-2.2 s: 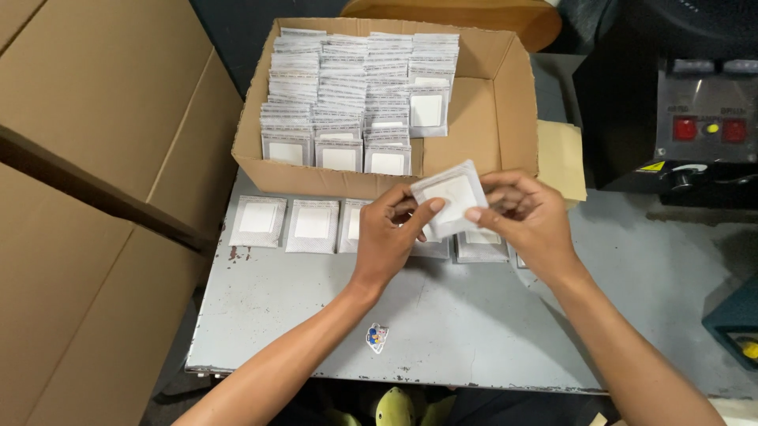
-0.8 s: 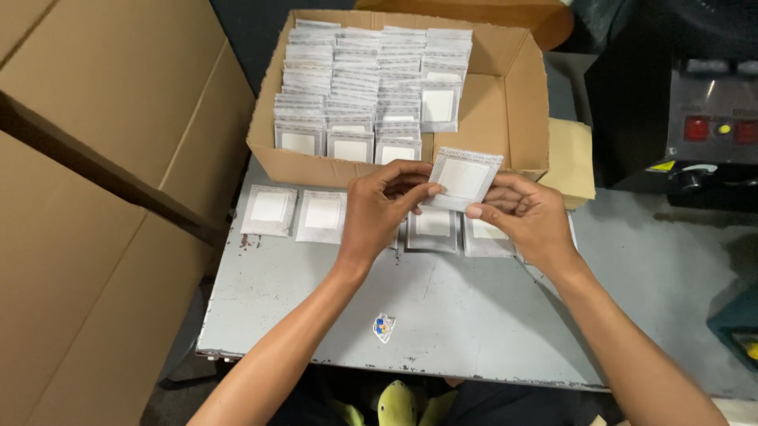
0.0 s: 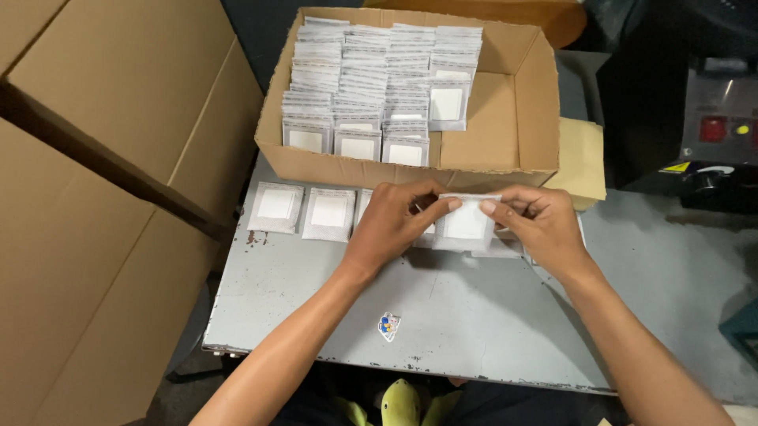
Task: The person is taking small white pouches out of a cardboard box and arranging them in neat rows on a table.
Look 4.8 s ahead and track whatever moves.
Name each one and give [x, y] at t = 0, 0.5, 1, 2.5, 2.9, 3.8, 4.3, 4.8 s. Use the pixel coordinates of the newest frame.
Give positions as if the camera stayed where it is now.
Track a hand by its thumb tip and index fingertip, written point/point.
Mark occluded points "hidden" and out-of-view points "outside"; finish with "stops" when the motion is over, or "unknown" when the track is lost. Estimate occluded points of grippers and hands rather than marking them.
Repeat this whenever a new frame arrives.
small white pouch: [467, 221] [463, 213] [475, 182] [471, 195] [452, 204] [437, 222] stops
left hand: [459, 204]/[453, 206] [452, 195]/[452, 194] [459, 211]/[451, 183] [453, 195]/[446, 193] [429, 209]/[426, 203] [412, 209]/[407, 210] [413, 209]/[412, 208] [422, 201]/[414, 199]
right hand: [484, 208]/[481, 206] [478, 223]/[479, 213] [479, 212]/[486, 195] [481, 203]/[481, 204] [475, 211]/[489, 182] [449, 245]/[444, 222] [435, 248]/[435, 227] [447, 233]/[450, 214]

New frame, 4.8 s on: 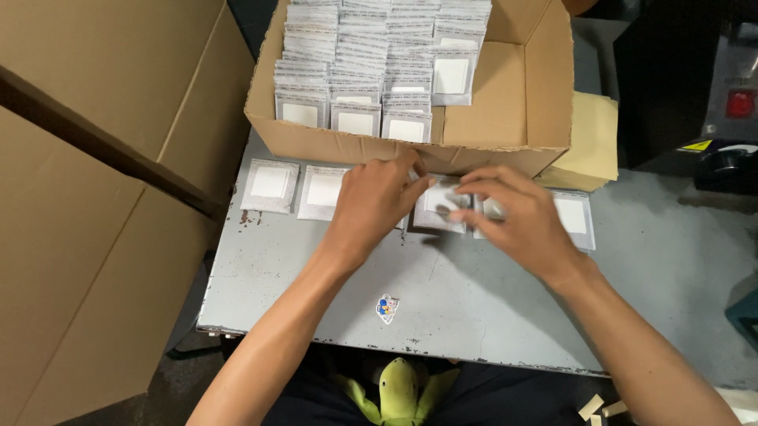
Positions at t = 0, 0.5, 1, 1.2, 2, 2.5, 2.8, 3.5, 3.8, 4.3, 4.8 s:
small white pouch: [451, 77] [451, 77] [451, 77] [451, 77] [446, 77] [478, 44] [472, 135] [480, 186] [483, 198] [492, 192] [486, 199]
left hand: [426, 179]/[418, 177] [432, 165]/[435, 141] [417, 168]/[425, 146] [416, 164]/[423, 145] [409, 161]/[418, 147] [408, 162]/[416, 151] [406, 159]/[414, 131] [461, 166]/[460, 171] [479, 175]/[469, 173] [478, 187]/[467, 187] [484, 199]/[468, 198]
right hand: [452, 214]/[456, 194] [515, 159]/[511, 155] [493, 148]/[492, 140] [485, 97]/[485, 89] [447, 79]/[470, 58] [485, 39]/[515, 8] [479, 138]/[492, 107] [498, 166]/[501, 176] [477, 183]/[484, 178] [491, 179]/[502, 167] [484, 183]/[495, 176]

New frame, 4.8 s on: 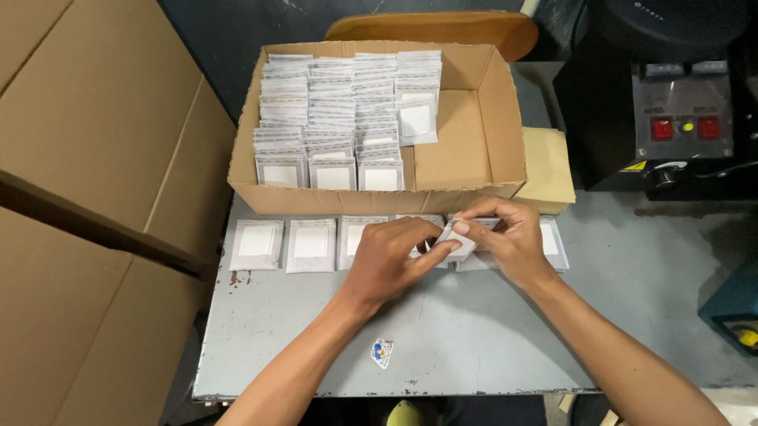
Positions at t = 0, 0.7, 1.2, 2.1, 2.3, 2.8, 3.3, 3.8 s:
small white pouch: [457, 239] [442, 215] [447, 204] [442, 222] [461, 202] [443, 210] [447, 199] [458, 235]
left hand: [453, 241]/[440, 242] [434, 221]/[418, 234] [441, 232]/[423, 243] [422, 217]/[416, 243] [441, 224]/[433, 248] [435, 223]/[420, 231] [439, 230]/[427, 213] [436, 230]/[440, 235]
right hand: [453, 225]/[462, 217] [448, 233]/[452, 225] [441, 239]/[450, 210] [446, 233]/[453, 227] [459, 211]/[467, 208] [443, 231]/[448, 210] [454, 213]/[450, 205] [456, 241]/[436, 192]

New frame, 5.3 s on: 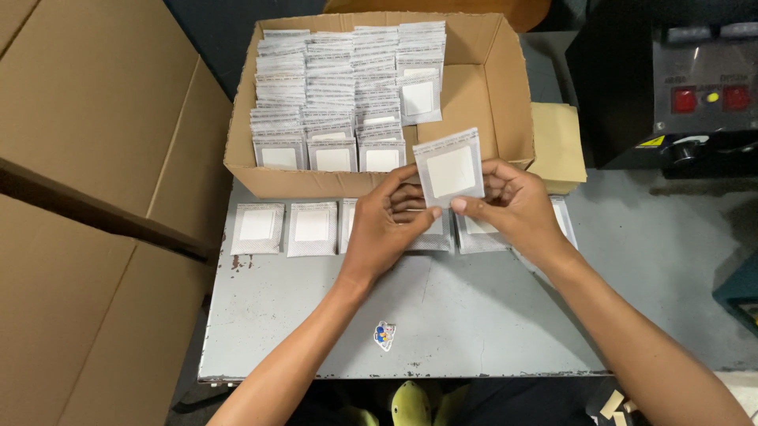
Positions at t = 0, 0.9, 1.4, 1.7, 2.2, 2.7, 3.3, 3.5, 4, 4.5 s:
small white pouch: [450, 170] [453, 181] [451, 184] [450, 190] [448, 193] [442, 185] [427, 221] stops
left hand: [436, 212]/[426, 168] [436, 193]/[431, 198] [428, 188]/[422, 188] [432, 193]/[424, 185] [432, 195]/[423, 185] [415, 188]/[419, 183] [402, 215]/[405, 212] [402, 212]/[396, 206] [394, 212]/[397, 204] [395, 213]/[400, 206]
right hand: [452, 205]/[457, 181] [473, 186]/[472, 185] [470, 182]/[473, 180] [457, 195]/[462, 183] [463, 187]/[461, 183] [466, 192]/[474, 151] [451, 222]/[457, 210] [454, 220]/[458, 211] [430, 252]/[422, 224] [429, 248]/[425, 227]

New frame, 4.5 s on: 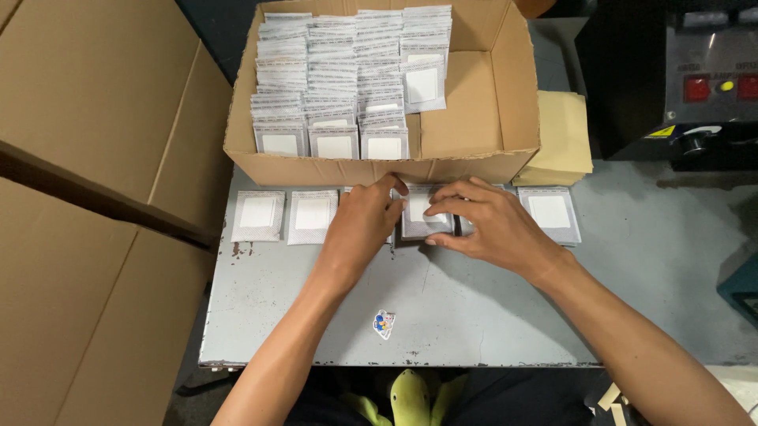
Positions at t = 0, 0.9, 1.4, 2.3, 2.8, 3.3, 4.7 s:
small white pouch: [426, 211] [427, 212] [422, 227] stops
left hand: [396, 202]/[401, 195] [407, 202]/[406, 194] [383, 155]/[380, 144] [380, 156]/[382, 150] stops
right hand: [430, 237]/[427, 216] [432, 237]/[429, 216] [430, 222]/[434, 210] [438, 91]/[444, 79] [428, 92]/[443, 87] [439, 82]/[443, 63] [427, 107]/[430, 77]

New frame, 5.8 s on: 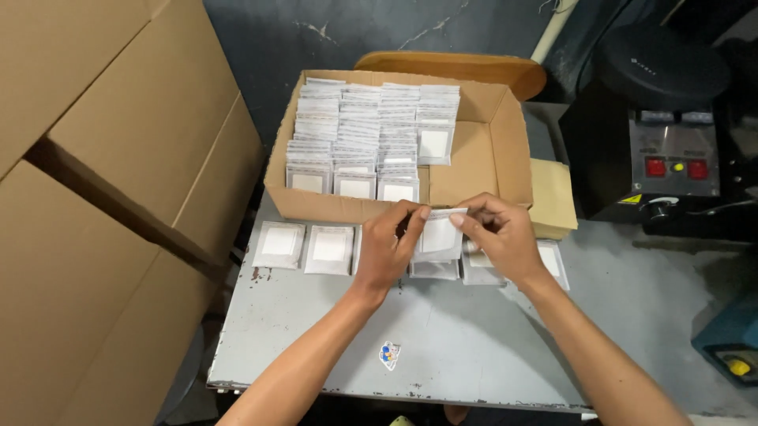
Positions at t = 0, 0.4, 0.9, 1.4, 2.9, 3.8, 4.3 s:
small white pouch: [439, 234] [463, 235] [469, 232] [471, 238] [473, 224] [450, 219] [451, 217]
left hand: [427, 208]/[428, 222] [458, 227]/[445, 221] [465, 236]/[453, 232] [461, 237]/[456, 242] [458, 233]/[449, 240] [443, 217]/[433, 217] [447, 222]/[434, 220]
right hand: [453, 218]/[454, 214] [469, 215]/[473, 212] [476, 217]/[476, 214] [461, 227]/[466, 227] [464, 238]/[478, 216] [451, 245]/[453, 232] [458, 230]/[462, 215]

